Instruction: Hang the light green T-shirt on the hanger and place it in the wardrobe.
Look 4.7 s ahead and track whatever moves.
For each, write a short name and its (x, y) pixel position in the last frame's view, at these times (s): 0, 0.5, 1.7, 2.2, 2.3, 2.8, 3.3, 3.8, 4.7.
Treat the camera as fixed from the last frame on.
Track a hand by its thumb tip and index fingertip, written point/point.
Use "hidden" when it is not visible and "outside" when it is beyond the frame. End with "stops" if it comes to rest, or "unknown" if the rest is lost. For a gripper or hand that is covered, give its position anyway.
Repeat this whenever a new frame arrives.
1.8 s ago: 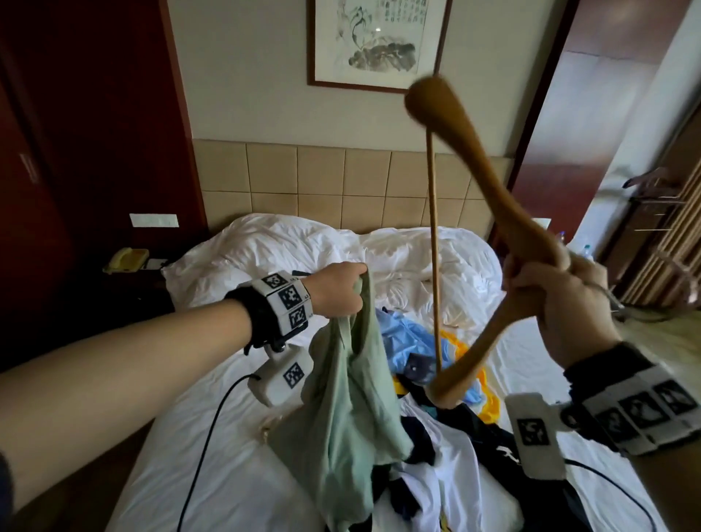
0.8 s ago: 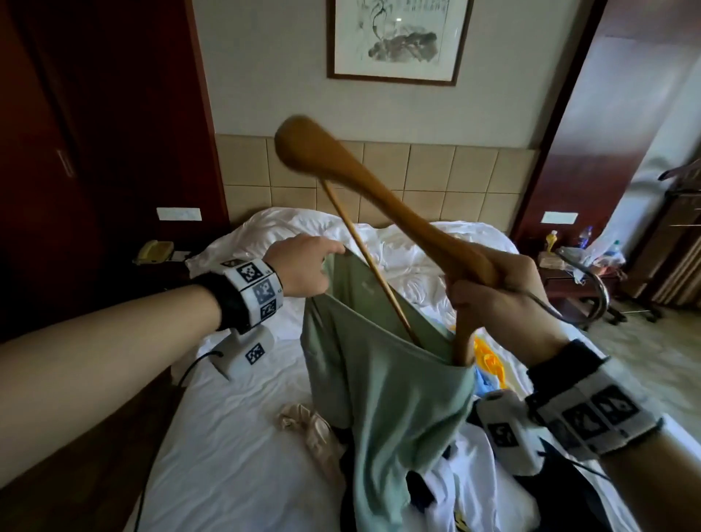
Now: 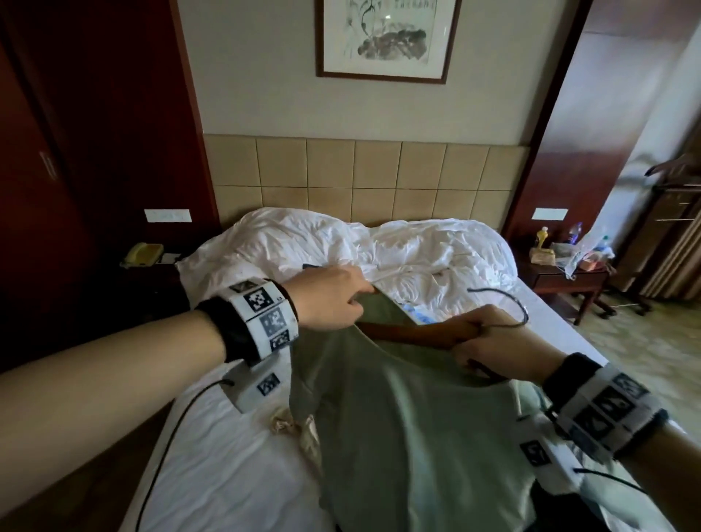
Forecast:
light green T-shirt: (422, 439) (405, 433) (382, 418) (327, 440) (324, 448) outside hidden hidden hidden
wooden hanger: (449, 332) (425, 295) (377, 267) (231, 298) (185, 312) hidden hidden hidden hidden
left hand: (357, 303)/(375, 293) (384, 308)/(375, 297) (342, 298)/(332, 285) (232, 317)/(224, 317) (197, 338)/(182, 328) outside unknown
right hand: (457, 358)/(446, 353) (439, 336)/(454, 339) (464, 338)/(461, 319) (334, 363)/(353, 358) (293, 379)/(317, 373) outside unknown

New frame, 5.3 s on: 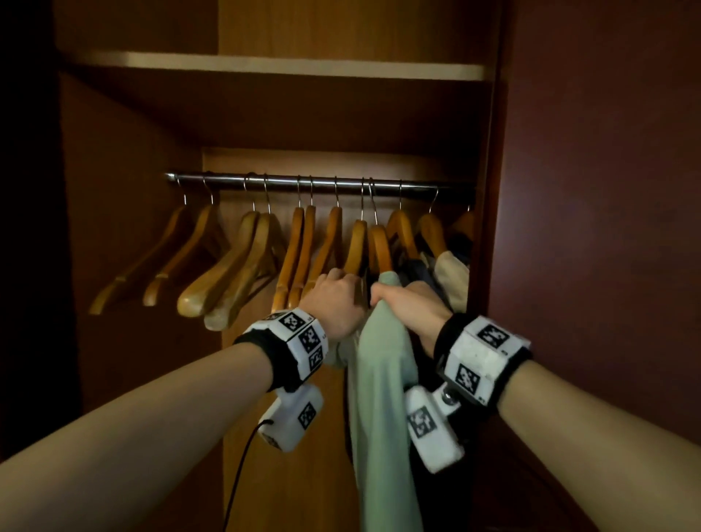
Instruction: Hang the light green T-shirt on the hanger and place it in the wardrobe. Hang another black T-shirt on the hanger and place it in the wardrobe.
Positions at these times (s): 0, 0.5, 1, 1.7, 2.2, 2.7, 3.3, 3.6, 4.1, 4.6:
light green T-shirt: (386, 406) (376, 365) (385, 375) (360, 440) (360, 440) (360, 440) hidden hidden hidden hidden
wooden hanger: (379, 246) (385, 224) (381, 233) (375, 234) (375, 234) hidden hidden hidden hidden hidden
wooden hanger: (357, 243) (364, 240) (358, 243) (359, 256) (368, 405) hidden hidden hidden hidden hidden
left hand: (364, 303)/(357, 282) (357, 292)/(355, 271) (364, 280)/(357, 275) (341, 344)/(342, 310) (356, 436)/(343, 349) unknown
right hand: (372, 296)/(381, 301) (365, 256)/(380, 264) (373, 264)/(397, 270) (338, 297)/(343, 313) outside unknown

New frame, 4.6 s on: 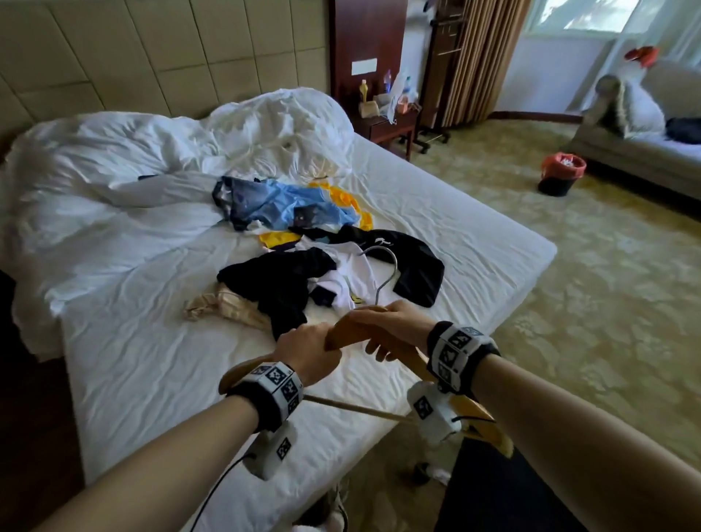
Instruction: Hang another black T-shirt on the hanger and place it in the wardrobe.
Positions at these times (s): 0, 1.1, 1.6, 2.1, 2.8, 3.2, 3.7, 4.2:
wooden hanger: (367, 327) (332, 293) (286, 206) (280, 97) outside (318, 101) (281, 135) (248, 41)
black T-shirt: (277, 280) (278, 283) (274, 238) (248, 207) (241, 175) (260, 163) (228, 122) (237, 201)
left hand: (337, 346)/(336, 338) (282, 321)/(282, 321) (258, 193)/(262, 188) (160, 42)/(165, 47) (251, 73)/(233, 59) outside outside (203, 152)/(207, 180)
right hand: (350, 314)/(361, 334) (323, 301)/(327, 298) (280, 219)/(281, 205) (270, 106)/(265, 93) outside (300, 116)/(305, 107) (266, 134)/(255, 126) (245, 58)/(222, 19)

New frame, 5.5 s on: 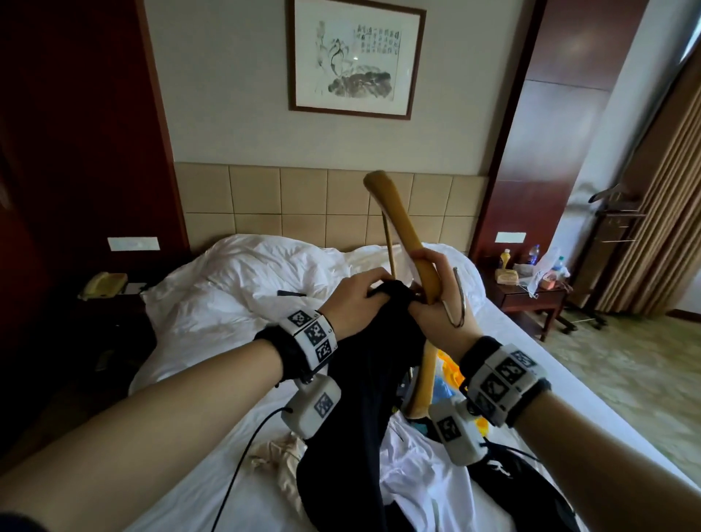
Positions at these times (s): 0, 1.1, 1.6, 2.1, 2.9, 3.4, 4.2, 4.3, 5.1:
wooden hanger: (428, 280) (468, 261) (408, 278) (428, 294) (464, 298) (458, 243) (431, 345) (420, 358) (391, 302)
black T-shirt: (356, 406) (371, 405) (350, 405) (342, 419) (355, 386) (320, 394) (350, 414) (351, 416) (391, 452)
left hand: (387, 290)/(398, 289) (323, 342)/(314, 349) (387, 315)/(389, 304) (295, 374)/(276, 369) (305, 314)/(301, 309) (304, 319)/(312, 333) (244, 294)/(262, 289) (259, 290)/(275, 289) (358, 327)/(349, 310)
right hand: (411, 299)/(411, 256) (449, 288)/(444, 238) (393, 315)/(388, 260) (422, 321)/(404, 277) (446, 313)/(445, 266) (432, 267)/(456, 184) (432, 372)/(392, 326) (426, 386)/(385, 348) (396, 325)/(390, 316)

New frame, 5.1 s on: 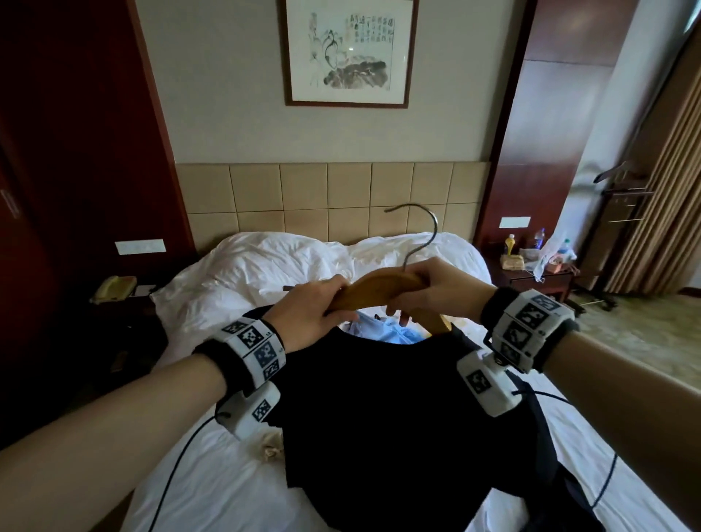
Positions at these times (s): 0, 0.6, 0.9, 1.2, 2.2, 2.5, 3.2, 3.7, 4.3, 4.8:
wooden hanger: (389, 285) (354, 277) (303, 293) (182, 347) hidden hidden hidden hidden hidden hidden
black T-shirt: (394, 428) (360, 419) (339, 427) (282, 472) hidden hidden hidden hidden hidden hidden
left hand: (358, 311)/(349, 295) (325, 299)/(317, 280) (279, 307)/(278, 283) (180, 379)/(184, 367) unknown
right hand: (395, 307)/(389, 298) (382, 321)/(396, 324) (330, 339)/(343, 339) (208, 396)/(232, 401) unknown

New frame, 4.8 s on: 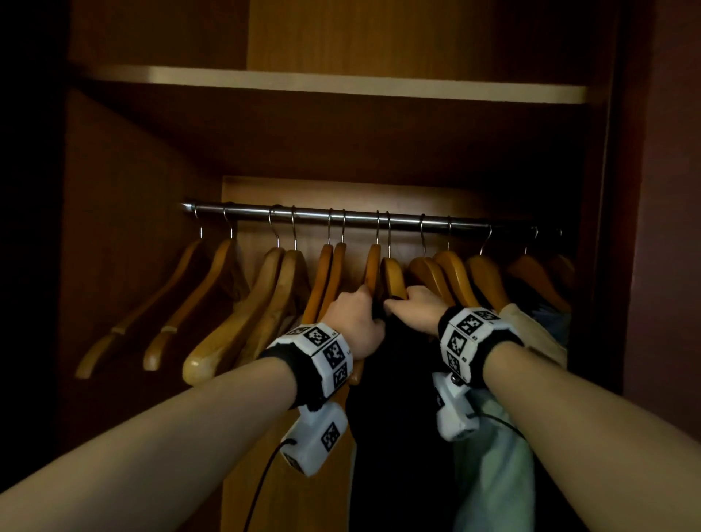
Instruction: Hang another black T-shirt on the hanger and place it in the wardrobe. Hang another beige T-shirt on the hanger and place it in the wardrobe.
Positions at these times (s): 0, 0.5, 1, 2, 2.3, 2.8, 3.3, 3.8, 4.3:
wooden hanger: (393, 274) (367, 279) (367, 279) hidden hidden hidden hidden hidden hidden
black T-shirt: (400, 428) (367, 516) (367, 516) hidden hidden hidden hidden hidden hidden
wooden hanger: (373, 267) (371, 257) (569, 386) hidden hidden hidden hidden hidden hidden
left hand: (378, 320)/(373, 303) (371, 354)/(366, 283) (520, 456)/(459, 319) unknown
right hand: (383, 305)/(390, 317) (370, 281)/(367, 315) outside unknown

